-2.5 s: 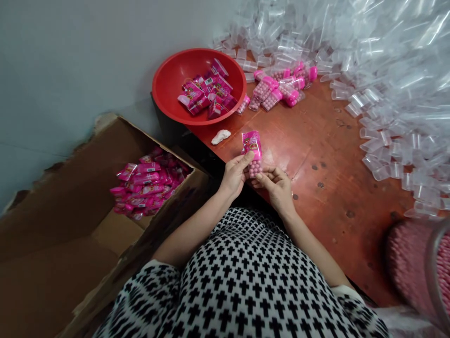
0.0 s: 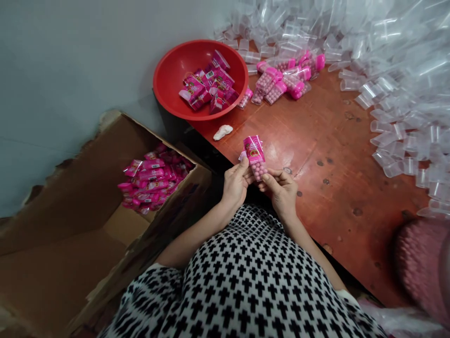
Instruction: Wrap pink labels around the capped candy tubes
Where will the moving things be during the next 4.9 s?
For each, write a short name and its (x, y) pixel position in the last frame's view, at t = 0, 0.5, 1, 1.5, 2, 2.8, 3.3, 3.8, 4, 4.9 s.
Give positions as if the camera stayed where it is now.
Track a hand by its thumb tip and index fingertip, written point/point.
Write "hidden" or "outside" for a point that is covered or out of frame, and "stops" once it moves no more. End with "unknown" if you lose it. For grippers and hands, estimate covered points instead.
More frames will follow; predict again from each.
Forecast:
pink label sleeve: hidden hidden hidden hidden hidden (252, 150) (255, 142) (243, 138) stops
left hand: (251, 157)/(257, 163) (251, 165)/(253, 162) (249, 170)/(252, 175) (252, 155)/(257, 160) (255, 166)/(257, 170) (251, 153)/(253, 150) (255, 148)/(255, 152) (246, 141)/(244, 149) (246, 140)/(244, 147) (241, 140)/(238, 150)
right hand: (263, 175)/(266, 172) (265, 174)/(266, 173) (260, 177)/(263, 174) (260, 175)/(262, 172) (255, 170)/(262, 170) (267, 160)/(269, 166) (256, 144)/(261, 135) (254, 92)/(254, 92) (259, 65)/(264, 63) (291, 66)/(297, 54)

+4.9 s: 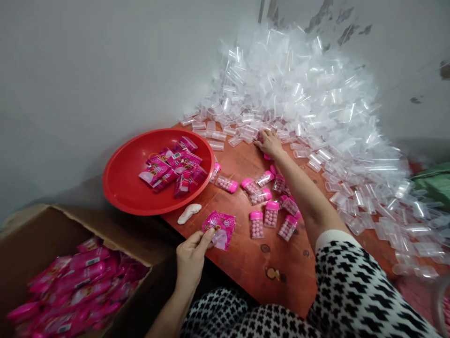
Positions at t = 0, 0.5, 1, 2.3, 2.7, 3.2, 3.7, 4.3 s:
pink label sleeve: (214, 224) (215, 227) (205, 236) (203, 243) (209, 241) (222, 242) (227, 241) (231, 239)
pink-capped candy tube: hidden hidden hidden (228, 266) (233, 264) (234, 267) (235, 269) (237, 264)
pink-capped candy tube: (226, 183) (226, 183) (228, 195) (255, 212) stops
left hand: (214, 230)/(212, 240) (215, 231)/(214, 241) (208, 244)/(206, 245) (203, 240)/(205, 241) (209, 240)/(211, 240) (224, 253)/(225, 248) (239, 260)/(234, 259) (242, 255)/(239, 254)
right hand: (255, 143)/(258, 134) (239, 179)/(241, 166) (240, 209)/(231, 202) (230, 270)/(235, 256) (237, 269)/(242, 256) (239, 270)/(245, 260) stops

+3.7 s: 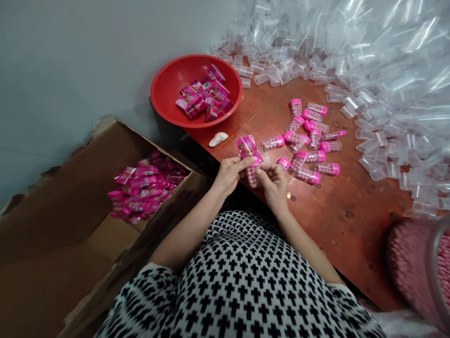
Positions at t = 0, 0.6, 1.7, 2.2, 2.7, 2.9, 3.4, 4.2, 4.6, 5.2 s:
pink label sleeve: (247, 148) (251, 150) (177, 155) hidden hidden hidden hidden hidden hidden hidden
pink-capped candy tube: (252, 170) (254, 169) (175, 154) hidden hidden hidden hidden hidden hidden hidden
pink label sleeve: hidden hidden (243, 159) (243, 159) (244, 158) (249, 157) (246, 161) (231, 160) (221, 162) (217, 162)
left hand: (257, 159)/(252, 165) (259, 158)/(256, 165) (183, 165)/(197, 168) (221, 141)/(220, 135) (250, 162)/(250, 158) (249, 159)/(249, 158) (243, 158)/(245, 159) (234, 156)/(231, 164) (222, 161)/(222, 166) (220, 156)/(217, 164)
right hand: (257, 171)/(261, 169) (257, 172)/(260, 172) (240, 175)/(247, 176) (248, 175)/(251, 182) (256, 172)/(259, 179) (260, 165)/(263, 167) (249, 157)/(259, 148) (250, 145)/(254, 145) (243, 160)/(245, 155) (267, 143)/(266, 131)

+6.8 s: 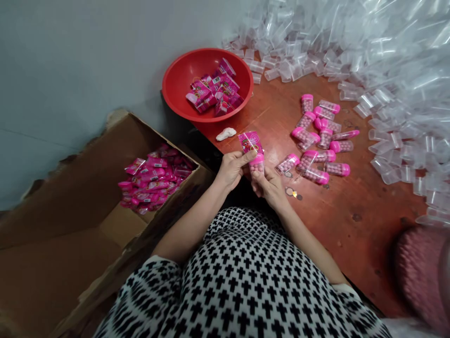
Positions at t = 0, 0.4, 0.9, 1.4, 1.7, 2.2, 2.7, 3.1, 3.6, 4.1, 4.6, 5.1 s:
pink label sleeve: (250, 143) (255, 142) (255, 145) (259, 146) (250, 147) (168, 149) hidden hidden hidden hidden hidden hidden
pink-capped candy tube: (257, 167) (261, 164) (262, 163) (264, 165) (258, 163) (167, 147) hidden hidden hidden hidden hidden hidden
pink label sleeve: hidden hidden hidden hidden hidden (250, 158) (251, 159) (249, 156) (248, 165) (244, 159) (250, 154) (259, 150)
pink-capped candy tube: (288, 163) (288, 163) (288, 163) (288, 163) (288, 163) (288, 163) (288, 163) (288, 163) (291, 157) (288, 166) (261, 173) (264, 169)
left hand: (259, 152)/(253, 161) (265, 152)/(260, 160) (265, 158)/(262, 163) (268, 161)/(263, 167) (261, 159)/(258, 166) (168, 156)/(195, 153) (250, 162)/(252, 158) (249, 162)/(246, 156) (252, 165)/(247, 170) (243, 151)/(245, 156) (253, 150)/(253, 156) (267, 159)/(260, 168)
right hand: (253, 171)/(254, 177) (255, 168)/(256, 174) (255, 170)/(256, 176) (258, 169)/(261, 177) (261, 173)/(257, 172) (257, 169)/(259, 175) (268, 163)/(269, 171) (253, 157)/(257, 154) (281, 154)/(296, 153) (286, 163)/(286, 155) (261, 173)/(268, 167) (265, 171)/(274, 165)

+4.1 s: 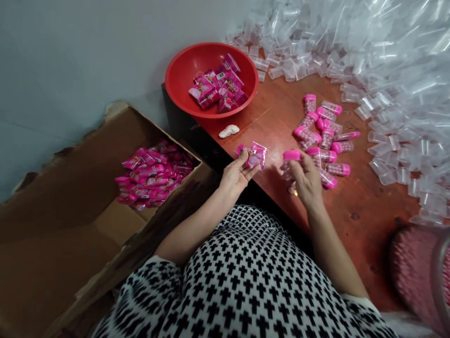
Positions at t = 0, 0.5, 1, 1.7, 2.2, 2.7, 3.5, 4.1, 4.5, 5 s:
pink label sleeve: (247, 157) (255, 152) (264, 148) (265, 154) hidden hidden hidden hidden hidden hidden
pink-capped candy tube: (291, 164) (266, 171) (271, 167) (271, 165) hidden hidden hidden hidden hidden hidden
pink label sleeve: hidden hidden hidden hidden (255, 157) (263, 151) (255, 156) (254, 152) (259, 149) (265, 145)
pink-capped candy tube: (317, 157) (317, 157) (317, 157) (317, 157) (317, 157) (317, 157) (320, 159) (276, 172) (270, 171) (275, 168)
left hand: (247, 149)/(248, 154) (257, 148)/(257, 154) (272, 157)/(264, 166) (276, 166)/(271, 172) (253, 162)/(247, 150) (260, 161)/(261, 153) (258, 157)/(252, 162) (254, 146)/(250, 155) (261, 147)/(258, 154) (275, 157)/(269, 162)
right hand: (290, 161)/(289, 153) (265, 171)/(271, 165) (269, 169)/(277, 163) (271, 168)/(277, 164) (272, 164)/(272, 167) (268, 154)/(274, 148) (302, 148)/(311, 146) (273, 173)/(272, 172) (267, 173)/(267, 171) (269, 172)/(270, 171)

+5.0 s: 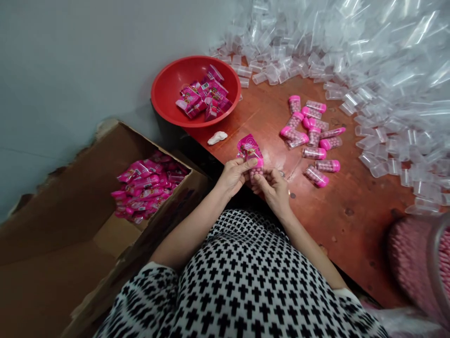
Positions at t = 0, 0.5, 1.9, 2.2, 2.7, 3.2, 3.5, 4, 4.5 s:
pink label sleeve: (250, 148) (256, 146) (245, 143) (248, 143) (240, 156) hidden hidden hidden hidden
pink-capped candy tube: (256, 171) (259, 169) (252, 165) (253, 166) (245, 167) hidden hidden hidden hidden
left hand: (260, 160)/(256, 165) (262, 160)/(261, 167) (255, 155)/(251, 161) (256, 159)/(256, 166) (248, 168)/(247, 176) (238, 162)/(233, 152) (243, 156)/(245, 154) unknown
right hand: (256, 175)/(258, 173) (257, 173)/(259, 171) (253, 176)/(257, 175) (254, 177)/(258, 178) (246, 173)/(255, 162) (262, 163)/(264, 166) (258, 162)/(261, 167) (249, 157)/(255, 148) (288, 134)/(289, 131)

